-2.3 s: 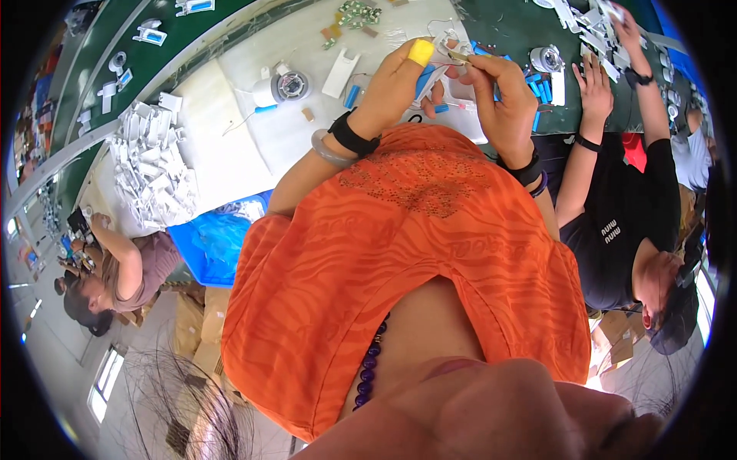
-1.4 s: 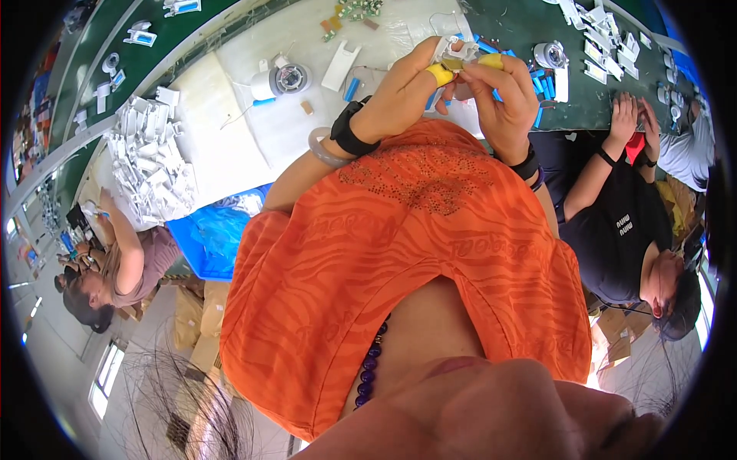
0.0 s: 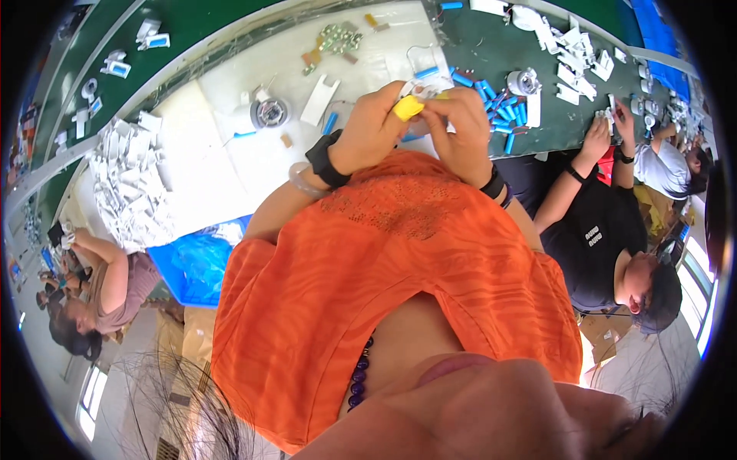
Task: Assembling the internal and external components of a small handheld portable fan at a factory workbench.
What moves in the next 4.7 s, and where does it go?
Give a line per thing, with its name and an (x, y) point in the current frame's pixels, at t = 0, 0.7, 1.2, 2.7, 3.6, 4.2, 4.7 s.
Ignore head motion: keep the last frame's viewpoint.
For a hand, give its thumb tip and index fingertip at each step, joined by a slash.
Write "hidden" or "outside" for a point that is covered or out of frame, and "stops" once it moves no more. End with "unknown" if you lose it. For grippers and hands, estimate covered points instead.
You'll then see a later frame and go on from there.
white mini fan assembly with blue battery: (419, 99) outside (126, 57) stops
white mini fan assembly with blue battery: (507, 11) (501, 5) (474, 51) (422, 164) (426, 203) (428, 201) (432, 200)
left hand: (409, 101)/(421, 94) outside (399, 54)/(413, 10) (420, 127)/(436, 93) (430, 133)/(445, 98) stops
right hand: (425, 111)/(429, 103) (517, 24)/(513, 16) (485, 63)/(490, 59) (442, 120)/(446, 112) (447, 123)/(454, 120) stops

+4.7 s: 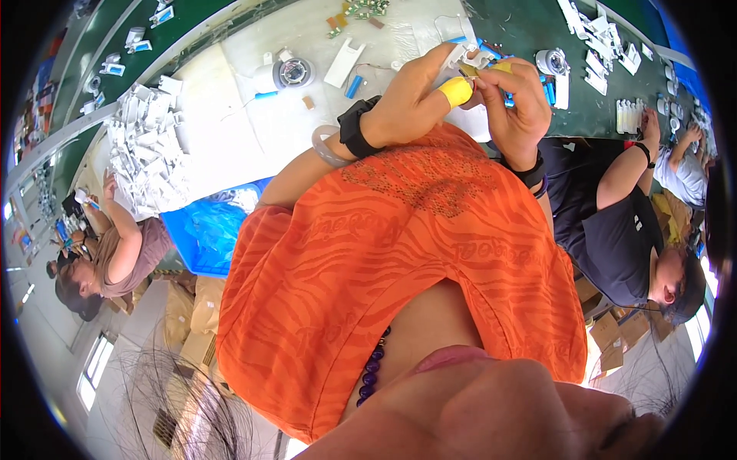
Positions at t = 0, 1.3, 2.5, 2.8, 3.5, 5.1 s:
white mini fan assembly with blue battery: (465, 64) (441, 70) outside stops
white mini fan assembly with gray rim: (552, 63) (552, 63) (561, 75) (501, 76) (446, 109) (458, 65)
left hand: (454, 81)/(471, 52) (431, 48)/(441, 50) outside (455, 67)/(462, 14) (422, 115)/(441, 86) (450, 91)/(464, 59)
right hand: (476, 81)/(484, 74) (477, 67)/(480, 58) (582, 60)/(575, 62) (523, 56)/(523, 52) (462, 107)/(453, 112) (470, 88)/(474, 78)

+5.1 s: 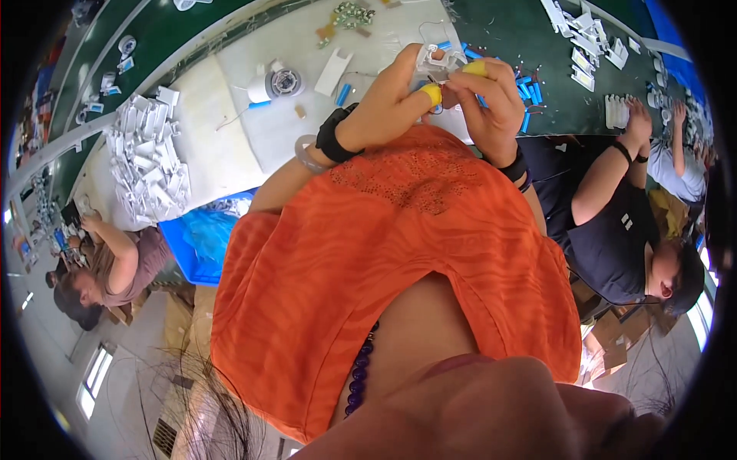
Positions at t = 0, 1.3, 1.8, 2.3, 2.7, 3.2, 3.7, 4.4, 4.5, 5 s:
white fan head with wired circuit board: (403, 84) (403, 84) (403, 84) (403, 84) (402, 85) (375, 86) (417, 83) (436, 74) (433, 78) (401, 81)
left hand: (429, 92)/(442, 61) (436, 87)/(447, 61) (416, 75)/(425, 66) outside outside (362, 82)/(362, 69) (401, 94)/(403, 86) (420, 91)/(425, 78) (403, 72)/(412, 59) (381, 46)/(408, 53)
right hand: (449, 88)/(451, 78) (449, 86)/(452, 78) (436, 78)/(438, 69) (468, 77)/(469, 68) (421, 82)/(420, 71) (383, 90)/(379, 68) (413, 74)/(416, 64) (433, 68)/(438, 51) (434, 70)/(438, 50) (429, 92)/(415, 65)

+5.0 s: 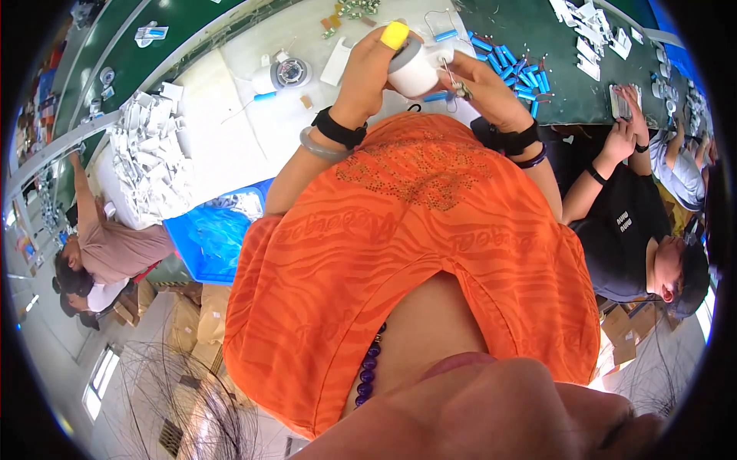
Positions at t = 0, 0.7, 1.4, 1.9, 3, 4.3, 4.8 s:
white fan head with wired circuit board: (411, 66) (384, 53) (382, 58) (380, 61) (378, 61) outside outside
left hand: (391, 30)/(417, 39) (409, 75)/(382, 25) (404, 80)/(382, 29) (409, 85)/(384, 33) (412, 85)/(383, 33) outside outside
right hand: (439, 76)/(424, 51) (454, 79)/(457, 57) (444, 89)/(446, 72) (443, 93)/(444, 78) (443, 91)/(445, 74) outside (495, 27)/(497, 17)

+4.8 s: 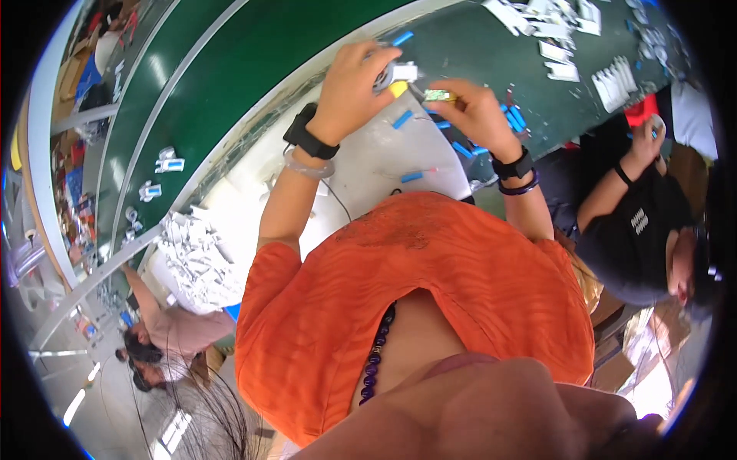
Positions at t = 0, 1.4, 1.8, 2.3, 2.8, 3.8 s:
white fan head with wired circuit board: (383, 75) (617, 54) (616, 39) hidden hidden hidden
blue battery with wired circuit board: (411, 177) (411, 177) (411, 177) (411, 177) (398, 158) (385, 144)
left hand: (388, 88)/(400, 53) (411, 125)/(414, 119) (403, 139)/(411, 126) (332, 186)/(335, 171) (329, 209)/(328, 193) (292, 191)/(264, 177)
right hand: (433, 106)/(434, 90) (603, 46)/(607, 54) (575, 32)/(573, 27) (467, 149)/(462, 140) (404, 173)/(394, 160) (400, 157)/(396, 143)

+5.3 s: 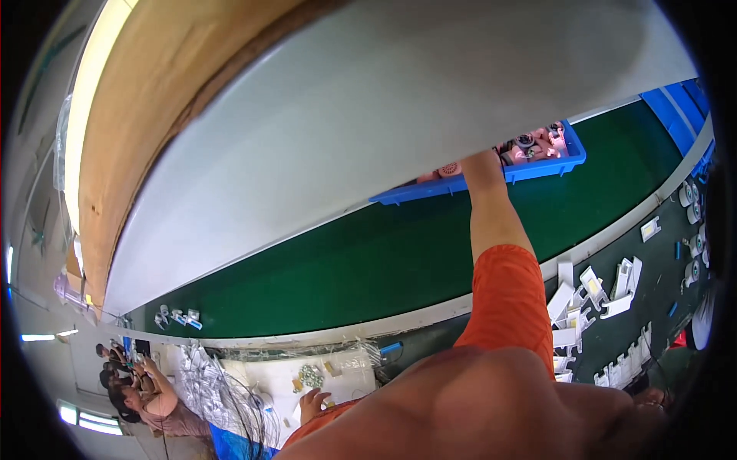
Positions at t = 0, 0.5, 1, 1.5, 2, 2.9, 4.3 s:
white and gray fan head with battery: hidden hidden hidden (469, 108) (302, 405) (286, 413) (307, 427)
white and gray fan head with battery: hidden hidden hidden hidden (318, 450) (339, 433) (348, 441)
left hand: (337, 407)/(329, 395) (249, 417)/(248, 406) (296, 408)/(295, 399) (342, 410)/(343, 396) (287, 412)/(293, 391) (279, 411)/(287, 400) (299, 423)/(310, 415)
right hand: (441, 112)/(436, 109) (444, 111)/(449, 107) (456, 113)/(454, 116) (449, 85)/(448, 78) (309, 418)/(316, 409) (335, 419)/(345, 413) unknown

